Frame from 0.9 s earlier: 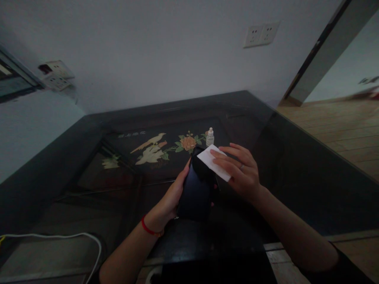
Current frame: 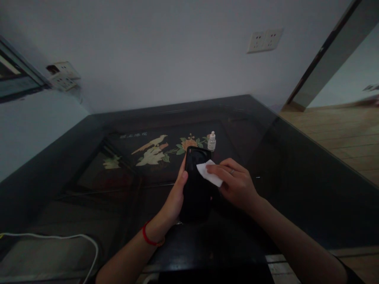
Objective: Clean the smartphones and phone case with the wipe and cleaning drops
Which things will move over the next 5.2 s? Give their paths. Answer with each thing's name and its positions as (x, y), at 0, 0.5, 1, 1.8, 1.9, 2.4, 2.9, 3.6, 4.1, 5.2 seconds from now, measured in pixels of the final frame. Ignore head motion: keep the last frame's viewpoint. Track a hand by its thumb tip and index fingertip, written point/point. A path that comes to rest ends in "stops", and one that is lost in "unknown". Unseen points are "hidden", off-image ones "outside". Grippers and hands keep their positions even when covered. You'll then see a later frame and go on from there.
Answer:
black smartphone with round camera module: (196, 183) (204, 195) (199, 190) (200, 188) (199, 187) (201, 184) (200, 183) (202, 188) (201, 184) (200, 184)
white cleaning wipe: (210, 173) (218, 169) (215, 187) (214, 171) (217, 169) (214, 170) (226, 162) (211, 188) (225, 181) (212, 177)
left hand: (189, 169)/(188, 155) (194, 174)/(218, 181) (189, 174)/(208, 174) (194, 173)/(200, 164) (193, 172)/(198, 165) (195, 172)/(194, 156) (189, 175)/(189, 155) (188, 182)/(192, 159) (187, 182)/(189, 156) (189, 171)/(193, 158)
right hand: (215, 175)/(205, 172) (223, 170)/(213, 163) (217, 188)/(208, 188) (222, 171)/(207, 167) (224, 172)/(212, 166) (218, 169)/(206, 166) (227, 163)/(223, 161) (215, 191)/(200, 186) (226, 182)/(218, 178) (217, 178)/(200, 174)

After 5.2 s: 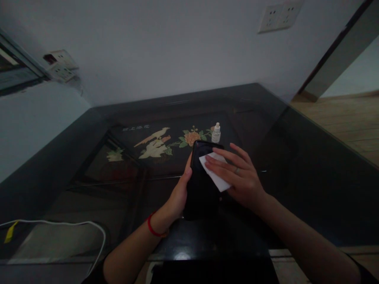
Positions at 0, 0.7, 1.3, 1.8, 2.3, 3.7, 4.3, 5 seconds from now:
black smartphone with round camera module: (203, 178) (202, 183) (203, 183) (199, 177) (202, 176) (201, 173) (199, 172) (197, 172)
white cleaning wipe: (216, 171) (218, 182) (222, 167) (223, 178) (202, 211) (199, 224) (218, 186) (203, 198)
left hand: (192, 165)/(195, 151) (195, 165)/(207, 161) (196, 166)/(203, 155) (190, 162)/(196, 151) (190, 163)/(207, 161) (188, 161)/(199, 152) unknown
right hand: (221, 173)/(203, 168) (219, 182)/(203, 177) (227, 169)/(212, 164) (221, 179)/(208, 172) (205, 209)/(191, 206) (200, 215)/(186, 212) (220, 186)/(204, 178) (207, 197)/(191, 191)

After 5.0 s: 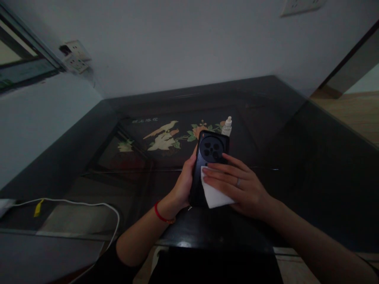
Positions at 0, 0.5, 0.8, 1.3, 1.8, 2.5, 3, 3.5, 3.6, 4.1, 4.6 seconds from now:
black smartphone with round camera module: (208, 164) (207, 163) (200, 159) (199, 159) (207, 169) (206, 166) (208, 161) (201, 158) stops
white cleaning wipe: (216, 189) (220, 180) (219, 197) (213, 199) (222, 169) (223, 173) (211, 196) (217, 178) (218, 174) (221, 170) (214, 196)
left hand: (197, 150)/(207, 142) (195, 151)/(201, 139) (186, 146)/(196, 138) (185, 146)/(193, 139) (200, 154)/(208, 141) (199, 151)/(204, 137) (200, 156)/(197, 134) (190, 149)/(193, 137) (188, 148)/(194, 137) (189, 149)/(197, 139) (187, 149)/(210, 150)
right hand: (219, 190)/(203, 182) (223, 184)/(208, 173) (224, 196)/(204, 189) (214, 195)/(200, 191) (230, 165)/(218, 165) (228, 168)/(216, 167) (213, 190)/(204, 194) (214, 175)/(209, 176) (217, 171)/(211, 173) (218, 170)/(214, 167) (219, 198)/(200, 194)

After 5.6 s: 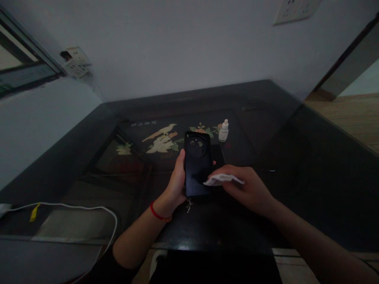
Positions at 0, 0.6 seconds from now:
white cleaning wipe: (223, 180) (221, 169)
right hand: (219, 181)/(210, 181) (219, 169)/(211, 161)

